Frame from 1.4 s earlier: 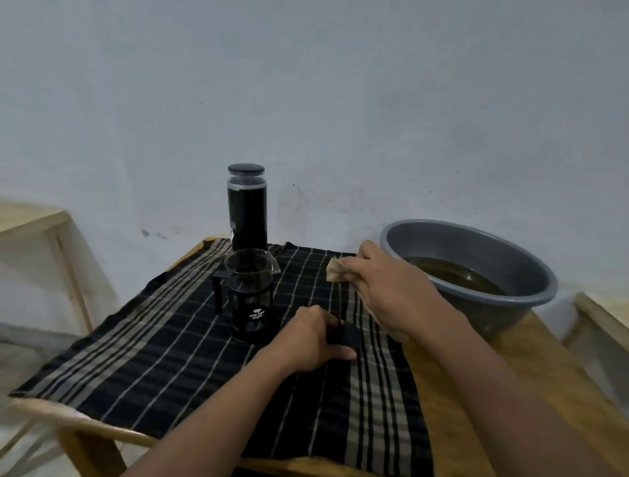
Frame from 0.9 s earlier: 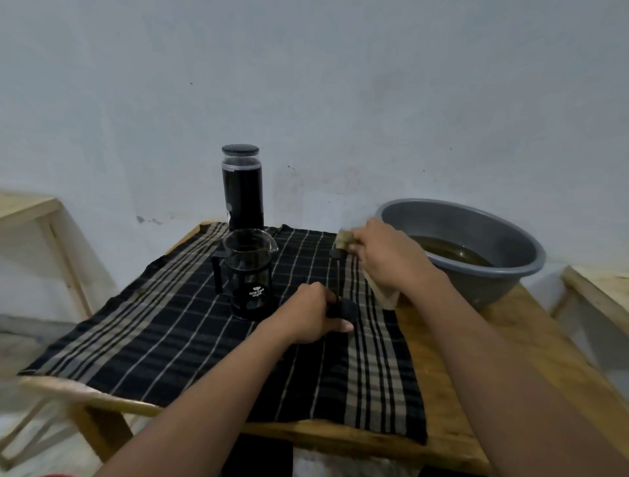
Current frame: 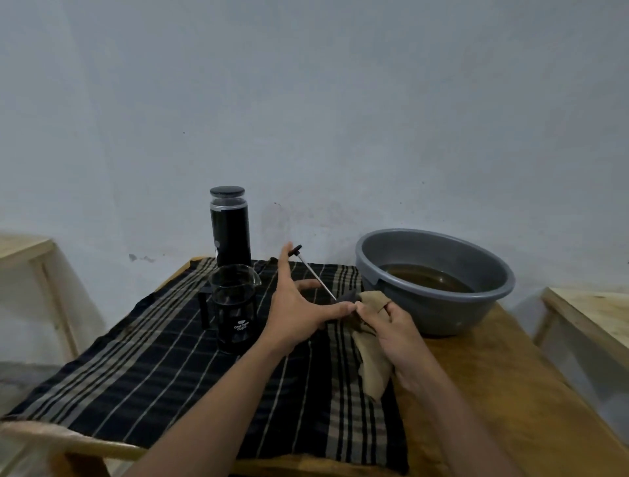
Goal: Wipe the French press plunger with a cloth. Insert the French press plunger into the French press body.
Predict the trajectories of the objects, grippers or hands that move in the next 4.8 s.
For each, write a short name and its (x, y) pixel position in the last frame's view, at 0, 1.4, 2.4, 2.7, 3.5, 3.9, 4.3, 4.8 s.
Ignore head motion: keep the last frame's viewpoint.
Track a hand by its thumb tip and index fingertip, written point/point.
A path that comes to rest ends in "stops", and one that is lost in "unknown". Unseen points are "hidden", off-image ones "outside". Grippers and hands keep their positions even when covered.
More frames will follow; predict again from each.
French press plunger with black lid: (322, 283) (371, 290) (359, 300) (360, 293) (333, 279) (250, 223) (229, 235) (220, 240)
tan cloth: (371, 342) (342, 332) (335, 315) (331, 340) (365, 338) (339, 340) stops
left hand: (354, 305)/(294, 241) (322, 284)/(334, 298) (318, 258)/(319, 281) (312, 271)/(322, 291) (315, 247)/(310, 244) (253, 184)/(255, 172) (220, 213)/(221, 190) (215, 225)/(219, 200)
right hand: (356, 302)/(352, 298) (333, 296)/(325, 304) (333, 312)/(327, 310) (331, 299)/(324, 286) (358, 348)/(355, 340) (329, 220)/(318, 212) (250, 203)/(241, 192) (248, 222)/(247, 204)

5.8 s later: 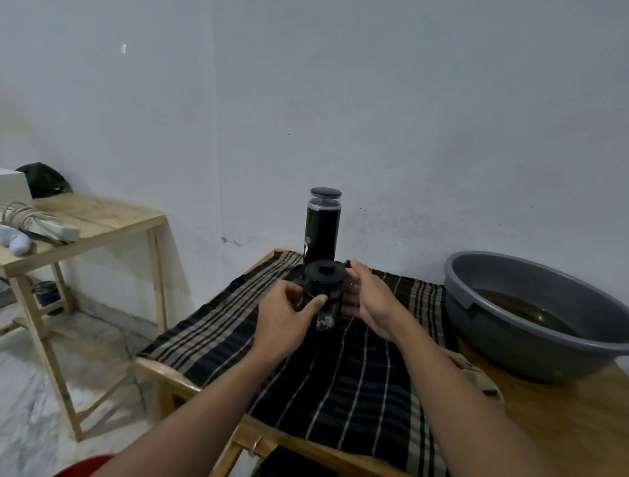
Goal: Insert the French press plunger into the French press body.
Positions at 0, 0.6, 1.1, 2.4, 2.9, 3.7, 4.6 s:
French press plunger with black lid: (325, 272) (382, 246) (378, 255) stops
glass French press body with black frame: (324, 301) (379, 272) (375, 283) stops
tan cloth: (474, 376) (474, 376) (474, 376) (613, 446) outside outside outside
left hand: (325, 297)/(303, 293) (376, 245)/(382, 252) (375, 252)/(361, 245) (499, 309)/(485, 334) (534, 365)/(519, 345) (524, 337)/(520, 340) (542, 350)/(524, 335)
right hand: (353, 260)/(330, 272) (403, 254)/(387, 254) (416, 276)/(411, 282) outside outside outside outside

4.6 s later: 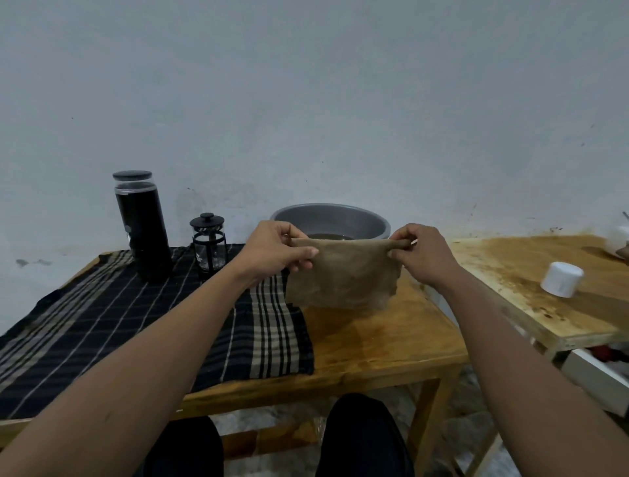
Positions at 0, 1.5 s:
tan cloth: (344, 272) (352, 316)
left hand: (316, 251)/(308, 246) (360, 323)/(339, 300)
right hand: (391, 253)/(388, 243) (364, 307)/(370, 292)

